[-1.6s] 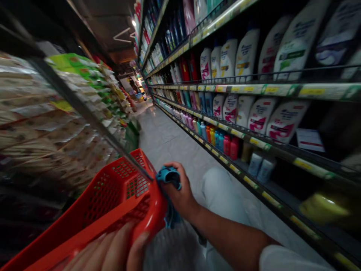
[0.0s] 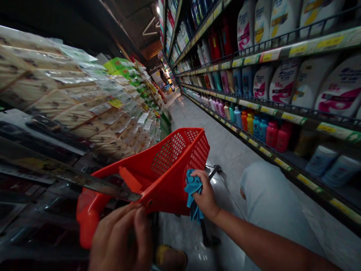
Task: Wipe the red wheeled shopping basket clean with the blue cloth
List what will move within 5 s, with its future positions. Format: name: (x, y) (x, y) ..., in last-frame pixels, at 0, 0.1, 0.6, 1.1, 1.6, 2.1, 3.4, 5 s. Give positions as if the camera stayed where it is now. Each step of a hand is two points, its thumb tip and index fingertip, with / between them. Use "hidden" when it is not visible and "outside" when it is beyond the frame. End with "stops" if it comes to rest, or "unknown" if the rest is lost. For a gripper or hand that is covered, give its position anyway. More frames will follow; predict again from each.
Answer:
blue cloth: (193, 193) (186, 171) (186, 166) (194, 187) (207, 158) (213, 149) (224, 156) (184, 167)
right hand: (193, 186)/(191, 175) (187, 172)/(186, 161) (188, 171)/(186, 165) (194, 184)/(194, 177) (208, 154)/(210, 149) (214, 140)/(217, 136) (215, 146)/(216, 146) (190, 173)/(177, 171)

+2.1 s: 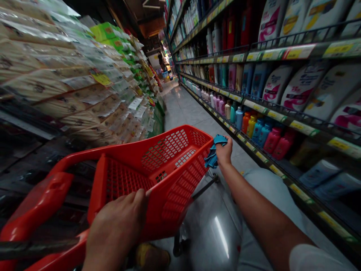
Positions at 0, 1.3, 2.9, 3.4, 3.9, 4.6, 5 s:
red wheeled shopping basket: (144, 179) (151, 184) hidden (155, 205) (137, 207) (129, 208) (132, 209)
blue cloth: (215, 151) (229, 160) (183, 170) (219, 181) (175, 179) (179, 185) (193, 199)
left hand: (138, 202)/(142, 203) (235, 210)/(225, 214) unknown
right hand: (217, 141)/(221, 137) (220, 148)/(220, 148) (190, 179)/(175, 175) (197, 209)/(201, 217) (171, 183)/(173, 172) (176, 199)/(173, 194) (195, 221)/(190, 212)

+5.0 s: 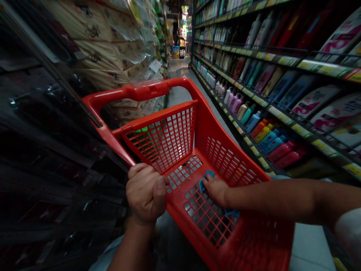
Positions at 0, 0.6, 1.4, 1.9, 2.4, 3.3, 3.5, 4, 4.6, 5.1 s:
red wheeled shopping basket: (191, 177) (180, 173) (187, 163) (188, 165) (190, 169) (184, 165) (182, 169) (181, 169) (180, 162) (184, 161)
blue cloth: (210, 183) (171, 125) (158, 167) (159, 174) (168, 153) (190, 103) (160, 117) (164, 112) (185, 127) (191, 134)
left hand: (160, 180)/(167, 189) (159, 184)/(166, 195) (158, 180)/(167, 192) (159, 182)/(167, 194) (161, 180)/(169, 192) (158, 182)/(167, 195) (156, 184)/(166, 197) (151, 177)/(157, 180) (143, 159)/(147, 175) (141, 159)/(148, 175)
right hand: (211, 204)/(204, 195) (173, 128)/(175, 115) (165, 174)/(158, 170) (160, 188)/(156, 185) unknown

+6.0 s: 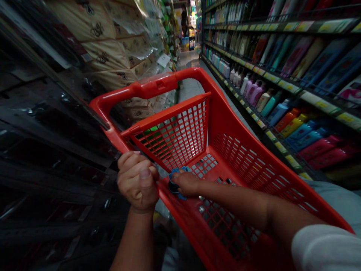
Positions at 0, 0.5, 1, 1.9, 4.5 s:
red wheeled shopping basket: (200, 169) (205, 178) (208, 182) (219, 194) (220, 199)
blue cloth: (178, 181) (184, 197) (193, 196) hidden outside
left hand: (143, 171)/(156, 185) (146, 172)/(157, 184) (177, 200)/(176, 212) (213, 251)/(210, 257) (200, 229)/(199, 208)
right hand: (179, 188)/(174, 185) (191, 201)/(186, 193) (197, 217)/(192, 205) unknown

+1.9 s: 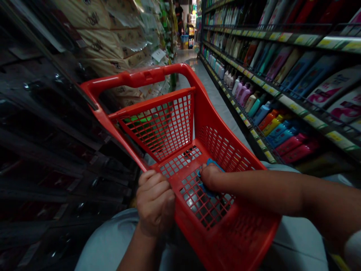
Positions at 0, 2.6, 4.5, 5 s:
red wheeled shopping basket: (186, 162) (184, 162) (194, 156) (190, 152)
blue cloth: hidden (215, 243) (268, 201) (248, 178)
left hand: (173, 194)/(173, 206) (168, 186)/(165, 164) (174, 191)/(188, 194) (162, 193)/(176, 191)

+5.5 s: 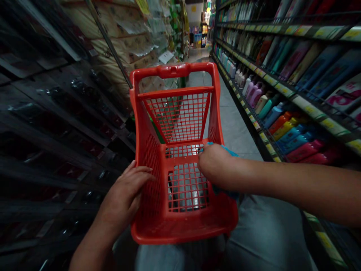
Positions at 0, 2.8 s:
blue cloth: (223, 162) (231, 143)
right hand: (204, 169)/(204, 173) (228, 144)/(228, 135)

